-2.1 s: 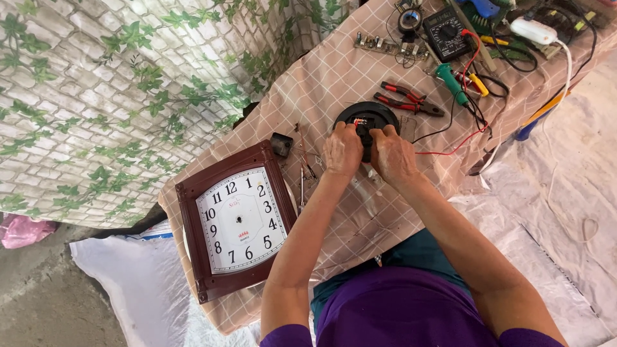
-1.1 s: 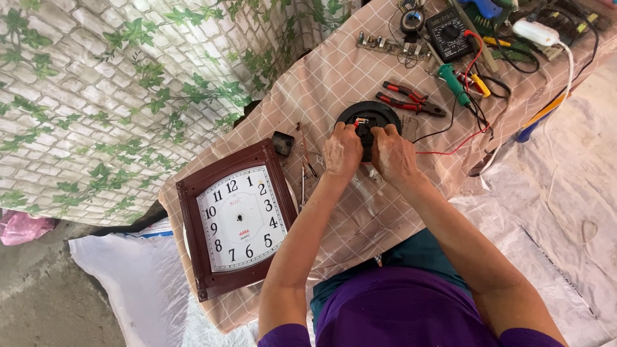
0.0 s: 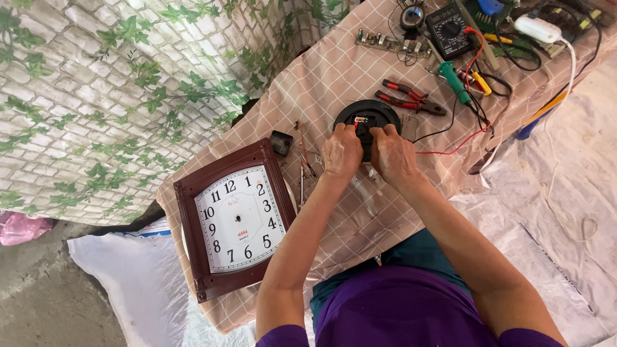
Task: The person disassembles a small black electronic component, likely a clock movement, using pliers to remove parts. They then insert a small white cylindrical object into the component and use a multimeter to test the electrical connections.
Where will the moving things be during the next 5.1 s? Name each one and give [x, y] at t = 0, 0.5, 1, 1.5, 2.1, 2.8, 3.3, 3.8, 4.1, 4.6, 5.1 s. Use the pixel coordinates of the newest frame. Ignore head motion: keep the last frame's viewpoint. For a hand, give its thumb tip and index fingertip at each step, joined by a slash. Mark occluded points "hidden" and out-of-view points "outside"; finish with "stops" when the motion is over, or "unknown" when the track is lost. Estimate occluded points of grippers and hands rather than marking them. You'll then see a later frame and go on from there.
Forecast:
red multimeter probe: [355, 125] [352, 127] [342, 130] [338, 130] [346, 140] [347, 136] [343, 136] [344, 134] stops
black multimeter probe: hidden [367, 132] [387, 135] [385, 129] [382, 137] [378, 135] [371, 137] [367, 134] stops
left hand: [352, 137]/[351, 137] [348, 134]/[349, 130] [343, 151]/[339, 136] [338, 154]/[336, 138] [344, 156]/[341, 144] [340, 153]/[341, 141] [336, 150]/[337, 140] [339, 149]/[340, 139] [342, 149]/[344, 139] stops
right hand: [378, 144]/[372, 132] [380, 143]/[371, 131] [391, 142]/[388, 124] [397, 145]/[390, 133] [388, 144]/[388, 139] [388, 142]/[385, 138] [378, 139]/[374, 137] [375, 137]/[372, 137] stops

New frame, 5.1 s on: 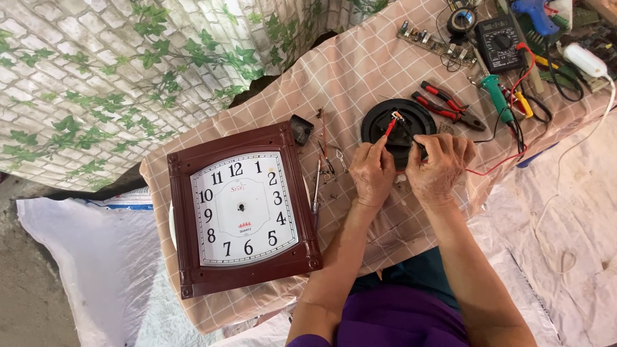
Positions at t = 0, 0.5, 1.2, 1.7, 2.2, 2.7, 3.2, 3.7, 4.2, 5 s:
black multimeter probe: [411, 135] [414, 137] [414, 109] [413, 99] [418, 98] [400, 143] stops
left hand: [380, 148]/[387, 138] [378, 148]/[384, 138] [369, 147]/[372, 135] [369, 147]/[373, 134] [375, 147]/[380, 135] [376, 149]/[381, 138] stops
right hand: [417, 142]/[417, 141] [421, 144]/[421, 141] [401, 139]/[408, 123] [392, 141]/[408, 111] [410, 139]/[413, 115] [419, 150]/[415, 144] stops

